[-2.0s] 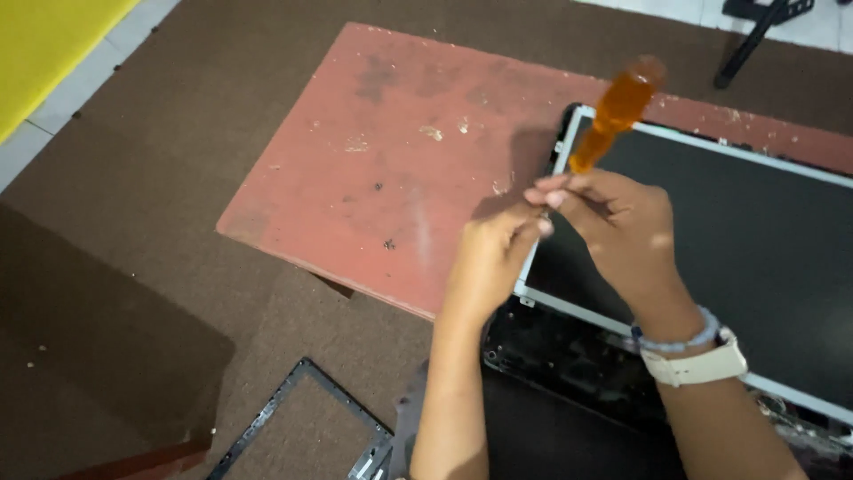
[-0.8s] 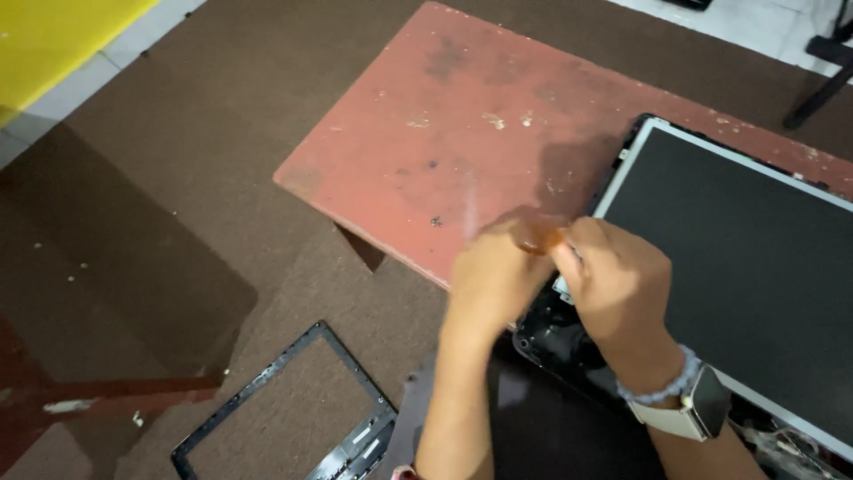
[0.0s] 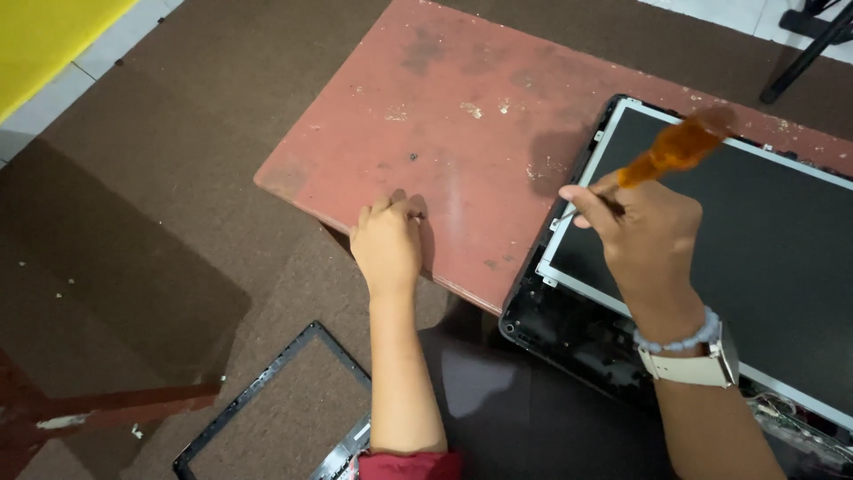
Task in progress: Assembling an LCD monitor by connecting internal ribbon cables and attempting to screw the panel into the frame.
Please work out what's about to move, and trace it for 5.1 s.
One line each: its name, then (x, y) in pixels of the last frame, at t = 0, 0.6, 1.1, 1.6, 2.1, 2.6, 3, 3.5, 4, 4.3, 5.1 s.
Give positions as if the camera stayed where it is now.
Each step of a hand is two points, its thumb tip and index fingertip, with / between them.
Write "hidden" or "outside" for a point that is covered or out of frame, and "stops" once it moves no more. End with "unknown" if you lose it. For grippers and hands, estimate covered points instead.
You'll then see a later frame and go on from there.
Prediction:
large orange-handled screwdriver: (646, 167) (788, 161) outside outside outside outside (726, 262) (689, 237) (684, 234) (668, 219) (655, 234)
left hand: (406, 223)/(418, 217) (408, 220)/(416, 218) (554, 219)/(566, 227) (587, 226)/(596, 235) (572, 220)/(592, 227) (537, 217)/(549, 208) (588, 271)/(589, 282) (570, 273)/(575, 284) (570, 273)/(569, 286) (568, 271)/(563, 286) (585, 277)/(584, 269)
right hand: (565, 185)/(578, 212) (698, 127)/(666, 162) (849, 339)/(740, 297) outside/(762, 307) (777, 348)/(711, 313) (775, 280)/(698, 279) (632, 246)/(623, 274) (607, 243)/(604, 267) (604, 241)/(601, 268) (602, 250)/(591, 240) (596, 247)/(596, 244)

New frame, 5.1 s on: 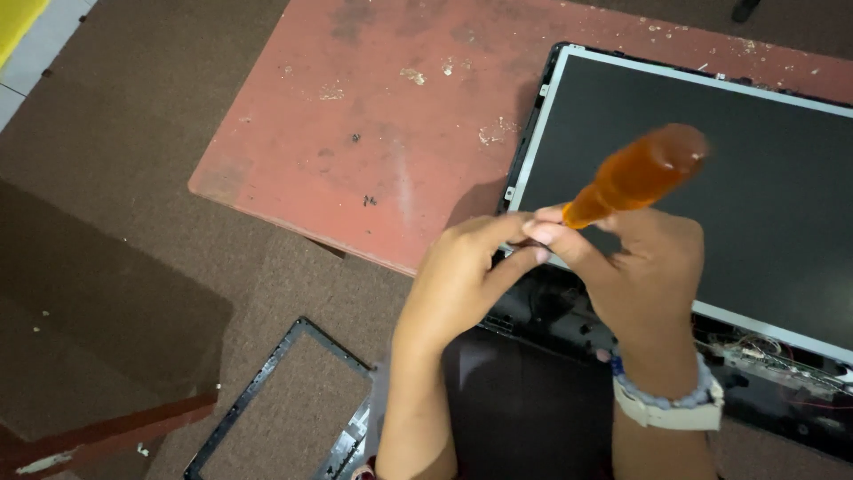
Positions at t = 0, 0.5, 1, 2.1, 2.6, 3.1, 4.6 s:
large orange-handled screwdriver: (606, 195) (559, 182) (591, 202) (633, 167) hidden hidden outside
left hand: (540, 249)/(540, 240) (528, 247)/(526, 237) (534, 252)/(532, 238) (435, 206)/(444, 210) (359, 210)/(351, 207) (451, 175)/(466, 195) outside
right hand: (544, 217)/(545, 213) (534, 222)/(526, 222) (531, 223)/(541, 227) (570, 199)/(582, 225) unknown

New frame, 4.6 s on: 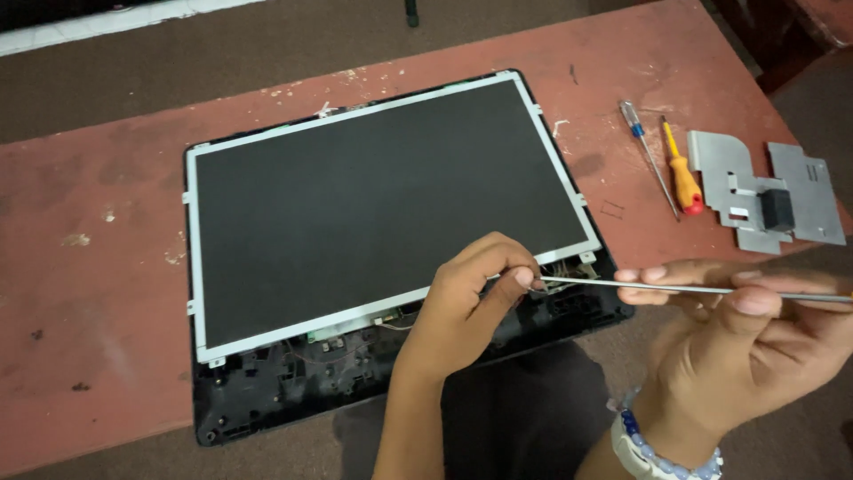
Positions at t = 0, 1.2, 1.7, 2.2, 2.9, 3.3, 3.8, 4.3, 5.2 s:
large orange-handled screwdriver: (713, 289) (715, 163) (714, 164) (715, 165) (657, 137) (437, 86) (395, 114) (393, 144) (384, 170)
left hand: (527, 267)/(538, 290) (604, 247)/(581, 256) (606, 246)/(580, 255) (601, 252)/(608, 245) (593, 231)/(609, 230) (568, 186)/(572, 200) (541, 178)/(548, 189) (552, 188)/(556, 191) (558, 193)/(560, 191)
right hand: (757, 269)/(746, 276) (655, 197)/(658, 205) (652, 196)/(656, 208) (636, 206)/(653, 216) (645, 220)/(632, 203) (571, 227)/(577, 181) (572, 217)/(568, 187) (584, 208)/(570, 199) (585, 207)/(578, 203)

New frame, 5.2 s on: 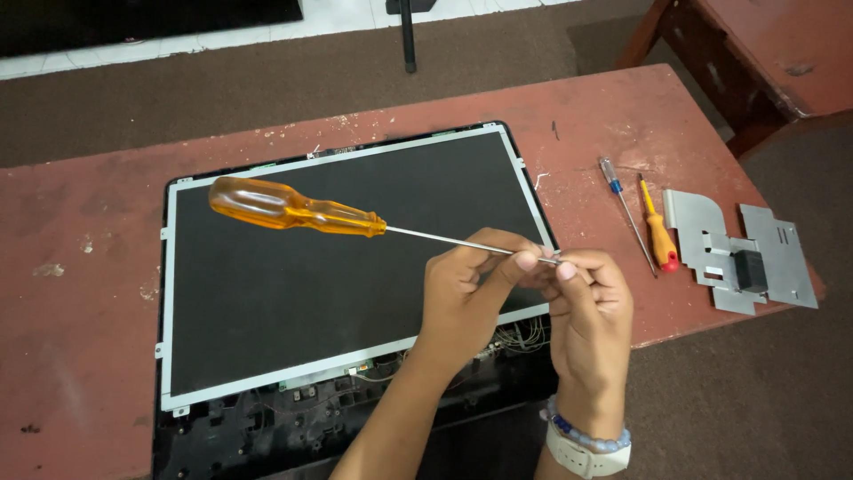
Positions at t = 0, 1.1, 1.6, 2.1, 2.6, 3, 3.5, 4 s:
large orange-handled screwdriver: (367, 224) (362, 232) (397, 187) (649, 212) (647, 226) (646, 238) (691, 269) hidden
left hand: (537, 254)/(539, 253) (527, 250)/(532, 246) (526, 250)/(532, 256) (591, 287)/(571, 300) (589, 299)/(584, 299) (587, 305)/(589, 300) (580, 313)/(598, 297) (593, 302)/(603, 311)
right hand: (566, 265)/(559, 260) (568, 262)/(559, 255) (553, 273)/(548, 264) (665, 272)/(656, 256) (614, 277)/(601, 252) (605, 278)/(596, 270) (622, 277)/(622, 291) (466, 252)/(475, 264)

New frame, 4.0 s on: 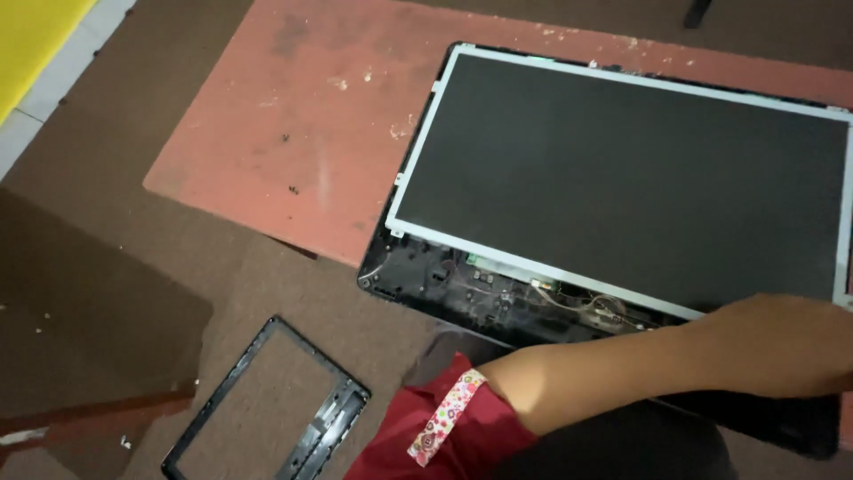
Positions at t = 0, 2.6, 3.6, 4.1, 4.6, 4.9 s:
large orange-handled screwdriver: hidden hidden outside (736, 471) (729, 447) outside
left hand: outside (305, 276)/(304, 265) (284, 205)/(280, 195) (288, 203)/(289, 192) (381, 361)/(392, 368) (416, 315)/(426, 310)

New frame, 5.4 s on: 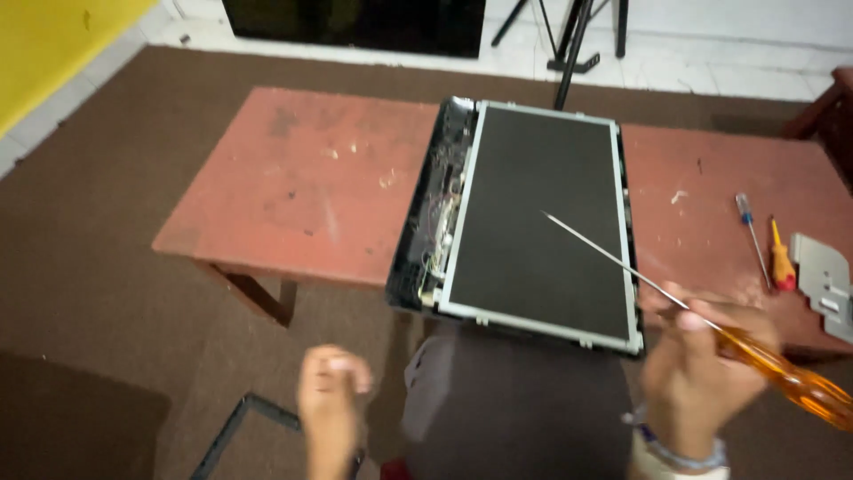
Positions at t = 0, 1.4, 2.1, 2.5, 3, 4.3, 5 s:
large orange-handled screwdriver: (722, 333) (642, 238) (625, 249) (645, 251) (706, 260) (703, 246) (695, 249)
tiny dark screw: hidden hidden (503, 193) (521, 192) hidden hidden hidden
left hand: (342, 358)/(353, 364) (489, 182)/(501, 190) (497, 185)/(510, 194) (516, 186)/(530, 193) (618, 240)/(618, 229) (624, 269)/(620, 274) (617, 268)/(618, 277)
right hand: (690, 312)/(709, 316) (634, 225)/(629, 231) (608, 243)/(604, 241) (632, 239)/(627, 248) (661, 241)/(673, 252) (650, 241)/(654, 253) (642, 243)/(649, 251)

